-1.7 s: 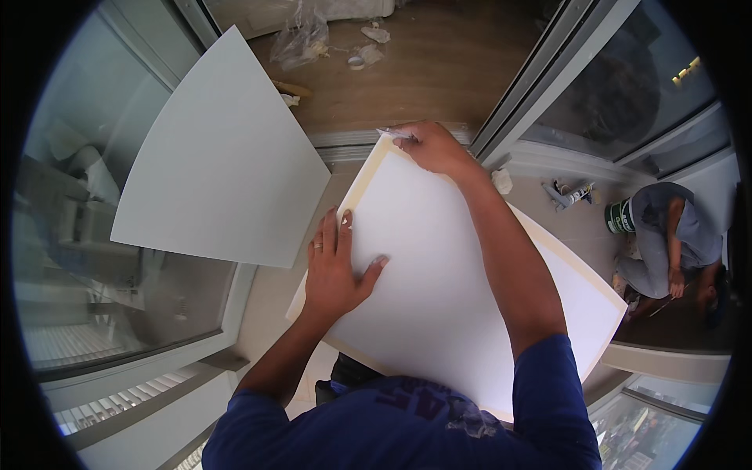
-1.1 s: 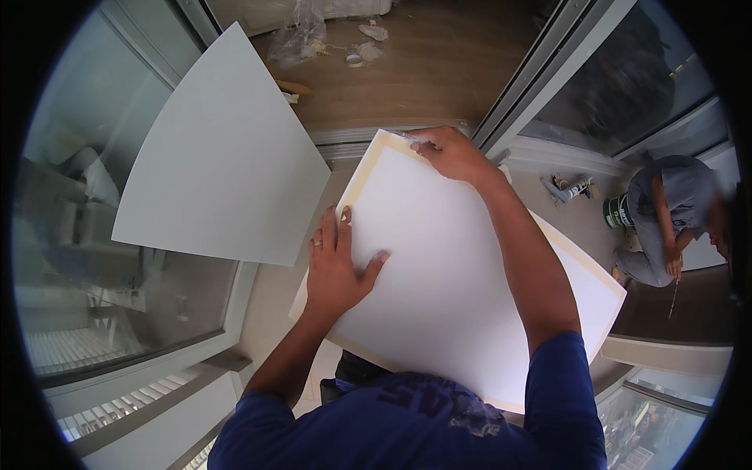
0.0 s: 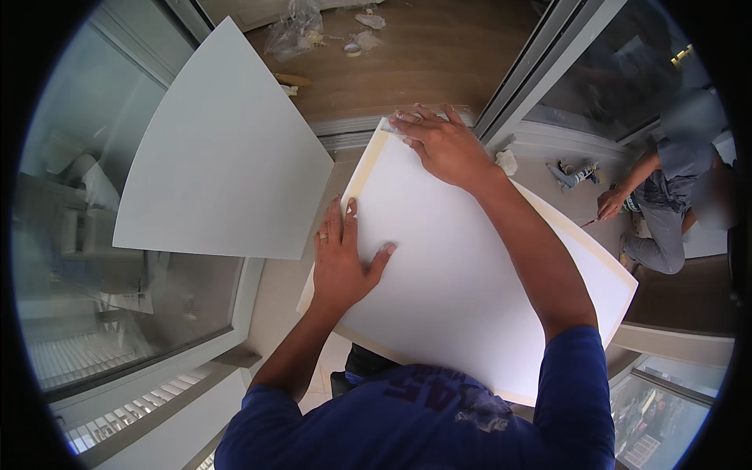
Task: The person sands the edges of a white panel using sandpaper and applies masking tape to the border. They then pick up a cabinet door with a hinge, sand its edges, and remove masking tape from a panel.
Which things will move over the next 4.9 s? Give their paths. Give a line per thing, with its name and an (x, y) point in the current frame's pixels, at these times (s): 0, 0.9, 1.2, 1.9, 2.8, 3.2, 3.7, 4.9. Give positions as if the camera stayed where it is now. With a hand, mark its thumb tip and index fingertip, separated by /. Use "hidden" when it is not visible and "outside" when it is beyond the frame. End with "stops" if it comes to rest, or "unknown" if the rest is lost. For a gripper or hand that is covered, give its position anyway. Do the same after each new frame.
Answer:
small grey sandpaper piece: (399, 122) (555, 217) (451, 165) (616, 264) (636, 269) (598, 242) (513, 186) (592, 242)
left hand: (385, 246)/(350, 202) (474, 200)/(474, 163) (373, 143)/(365, 124) (357, 136)/(347, 120) (361, 137)/(348, 119) (375, 139)/(363, 121) (382, 138)/(370, 120) unknown
right hand: (414, 140)/(396, 122) (558, 238)/(554, 213) (464, 180)/(451, 163) (610, 279)/(618, 257) (634, 278)/(640, 265) (600, 250)/(597, 239) (514, 193)/(511, 187) (586, 259)/(595, 240)

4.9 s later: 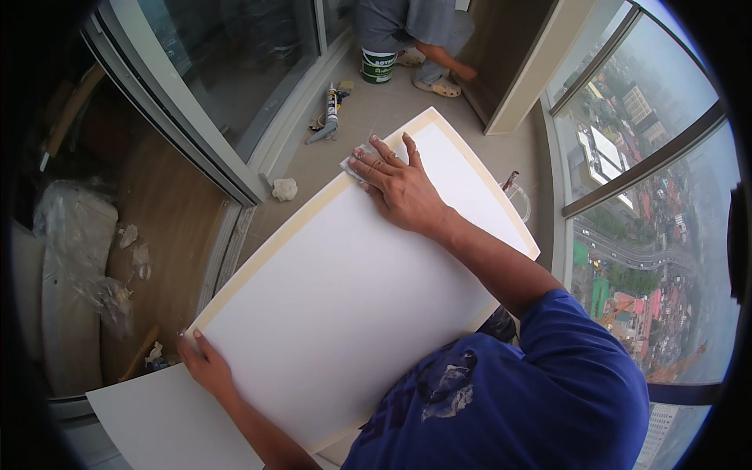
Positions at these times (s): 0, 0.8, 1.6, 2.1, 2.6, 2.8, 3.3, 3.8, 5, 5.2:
small grey sandpaper piece: (357, 164) (297, 258) (342, 193) (311, 218) (313, 216) (299, 228) (279, 233) (288, 231) (275, 232) (281, 229)
right hand: (372, 179)/(357, 159) (313, 251)/(303, 244) (367, 147)/(361, 137) (351, 161)/(350, 159) (353, 159)/(354, 156) (335, 172)/(341, 168) (328, 173)/(338, 168) (342, 174)/(349, 165) (339, 173)/(344, 165) (345, 172)/(352, 166)

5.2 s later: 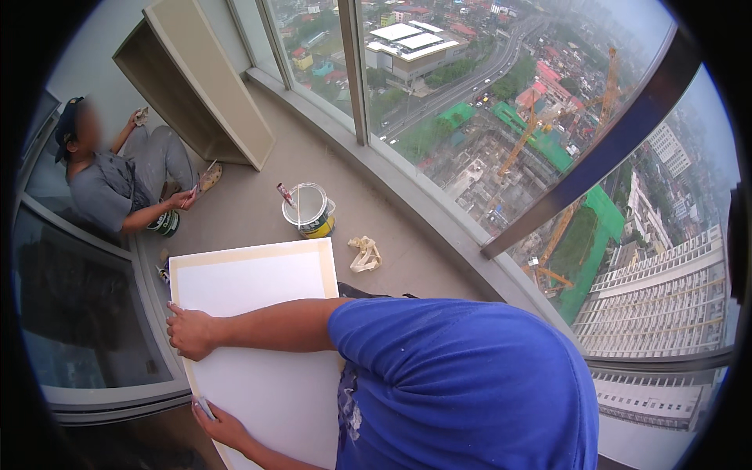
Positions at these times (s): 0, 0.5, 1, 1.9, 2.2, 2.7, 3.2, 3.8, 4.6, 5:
small grey sandpaper piece: (204, 408) (207, 408) (207, 408) (209, 410) (212, 411) (217, 420) (228, 450) (233, 460) outside outside
left hand: (205, 405)/(193, 399) (206, 405)/(194, 399) (207, 406)/(194, 399) (211, 408)/(196, 399) (215, 410)/(197, 402) (222, 421)/(204, 413) (230, 450)/(216, 446) (239, 462)/(222, 459) outside outside
right hand: (183, 353)/(185, 342) (185, 353)/(187, 342) (185, 354)/(186, 343) (185, 355)/(184, 344) (186, 356)/(186, 345) (185, 352)/(188, 343) (184, 352)/(188, 343) (183, 339)/(183, 332) (183, 330)/(181, 323) (191, 397)/(186, 392)

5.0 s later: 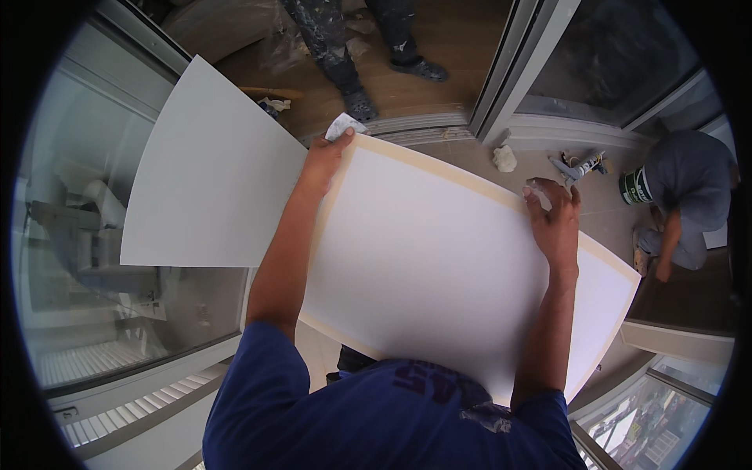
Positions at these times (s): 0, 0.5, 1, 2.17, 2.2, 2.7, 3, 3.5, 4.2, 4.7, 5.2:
small grey sandpaper piece: (343, 126) (339, 136) (353, 132) (365, 134) (343, 132) (394, 141) (511, 201) (506, 196) (488, 197) (503, 192) (373, 143)
left hand: (351, 127)/(356, 137) (345, 146)/(351, 148) (355, 141)/(351, 122) (364, 148)/(355, 129) (348, 142)/(339, 126) (401, 156)/(387, 132) (507, 218)/(504, 183) (501, 218)/(502, 182) (421, 180)/(428, 160) (435, 182)/(442, 160) (380, 273)/(361, 233)
right hand: (531, 191)/(536, 184) (508, 193)/(512, 192) (510, 194)/(515, 193) (511, 192)/(516, 193) (511, 192)/(516, 193) (507, 193)/(512, 195) (543, 191)/(551, 173) (519, 192)/(527, 169) (488, 217)/(493, 190) (505, 198)/(501, 182) (385, 151)/(371, 136)

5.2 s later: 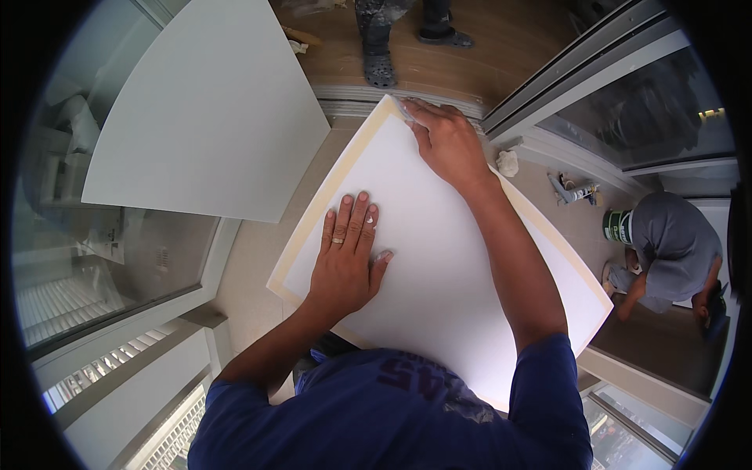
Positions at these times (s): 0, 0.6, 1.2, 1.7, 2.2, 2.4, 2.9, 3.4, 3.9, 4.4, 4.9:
small grey sandpaper piece: (407, 113) (580, 265) (459, 146) (606, 284) (577, 232) (518, 170) (500, 170) (414, 110) (572, 243) (489, 160) (560, 215)
left hand: (383, 253)/(372, 207) (361, 251)/(350, 206) (358, 239)/(347, 197) (362, 250)/(350, 206) unknown
right hand: (418, 125)/(406, 105) (575, 267)/(579, 254) (456, 159)/(456, 151) (600, 277)/(604, 276) (568, 232)/(569, 222) (506, 180)/(512, 174) (486, 179)/(493, 167) (401, 116)/(409, 105) (562, 248)/(565, 238) (477, 160)/(482, 153) (555, 210)/(554, 208)

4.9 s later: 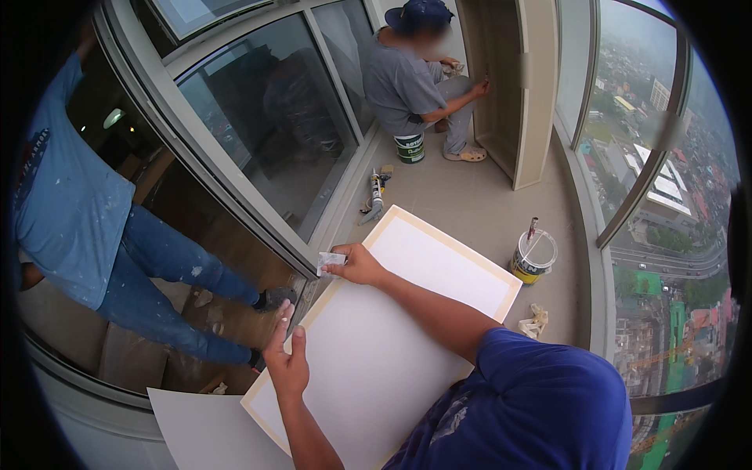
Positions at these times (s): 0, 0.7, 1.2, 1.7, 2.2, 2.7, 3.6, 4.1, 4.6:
small grey sandpaper piece: (331, 263) (340, 253) (338, 255) (336, 259) (347, 251) (340, 258) (316, 285) (254, 383) (254, 393)
left hand: (299, 327)/(291, 309) (226, 451)/(126, 382) (246, 360)/(193, 287) (247, 318)/(221, 256) (234, 297)/(223, 245) (320, 327)/(298, 308) (319, 423)/(288, 425) (326, 451)/(302, 456) (326, 448)/(303, 454)
right hand: (324, 270)/(328, 266) (336, 260)/(340, 255) (334, 261)/(341, 257) (333, 266)/(341, 262) (344, 257)/(351, 252) (337, 264)/(342, 259) (320, 288)/(309, 285) (266, 384)/(248, 382) (268, 391)/(252, 394)

